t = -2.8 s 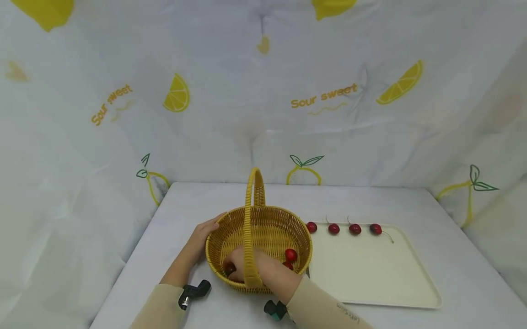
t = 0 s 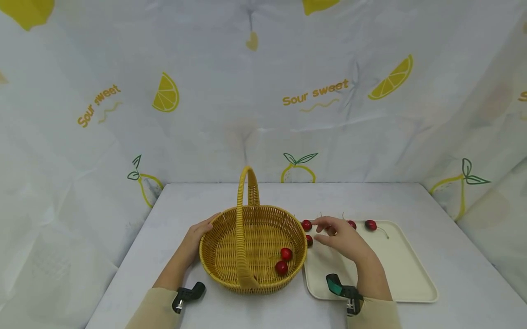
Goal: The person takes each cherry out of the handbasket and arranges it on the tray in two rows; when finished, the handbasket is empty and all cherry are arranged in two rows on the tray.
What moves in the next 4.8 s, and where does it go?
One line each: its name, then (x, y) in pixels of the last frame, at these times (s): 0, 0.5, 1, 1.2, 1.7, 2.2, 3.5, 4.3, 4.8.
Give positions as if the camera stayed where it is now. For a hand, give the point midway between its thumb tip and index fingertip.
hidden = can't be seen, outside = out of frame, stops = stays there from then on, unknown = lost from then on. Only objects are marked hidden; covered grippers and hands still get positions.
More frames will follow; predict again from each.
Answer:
red cherry: (254, 278) (254, 278) (253, 275) (252, 273) (251, 270) (250, 266) (254, 263) (276, 229) (305, 216)
right hand: (320, 232) (296, 231) (256, 257) (254, 268) (255, 285) (250, 279) (258, 272) (278, 233) (309, 219)

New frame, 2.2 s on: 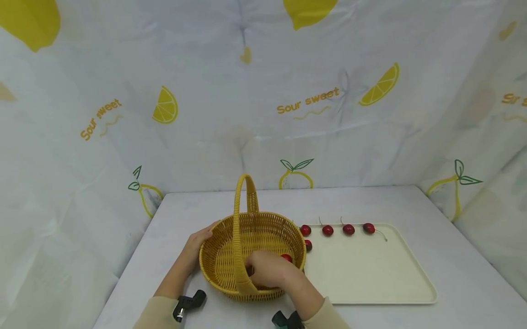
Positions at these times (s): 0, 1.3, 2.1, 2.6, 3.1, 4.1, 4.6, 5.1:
red cherry: (250, 271) (254, 269) (274, 233) (302, 219) (329, 225) (330, 243) stops
right hand: (250, 284) (257, 277) (276, 237) (306, 222) (333, 228) (338, 243) (335, 227) (318, 222)

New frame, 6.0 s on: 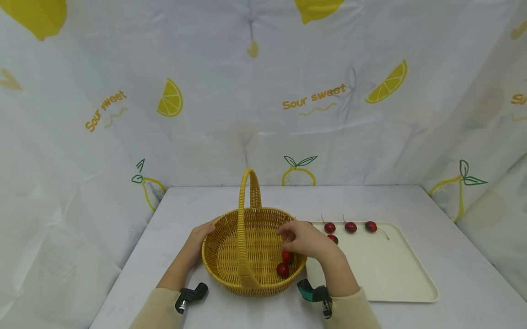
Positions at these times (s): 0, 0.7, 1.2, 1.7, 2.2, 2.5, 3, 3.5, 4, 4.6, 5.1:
red cherry: (287, 256) (281, 254) (279, 239) (301, 220) (329, 216) (350, 223) (354, 241) stops
right hand: (285, 244) (287, 257) (284, 242) (305, 224) (335, 218) (354, 224) (360, 242) (363, 239) (350, 220) (306, 227) (283, 256)

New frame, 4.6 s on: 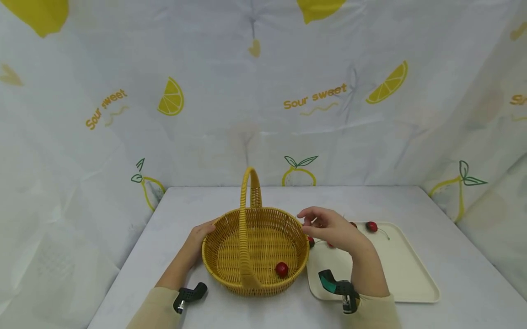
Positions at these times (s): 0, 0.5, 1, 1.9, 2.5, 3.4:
red cherry: (282, 270) (282, 270) (279, 269) (288, 232) (331, 214) (385, 233)
right hand: (307, 226) (283, 255) (287, 276) (293, 238) (335, 217) (390, 232)

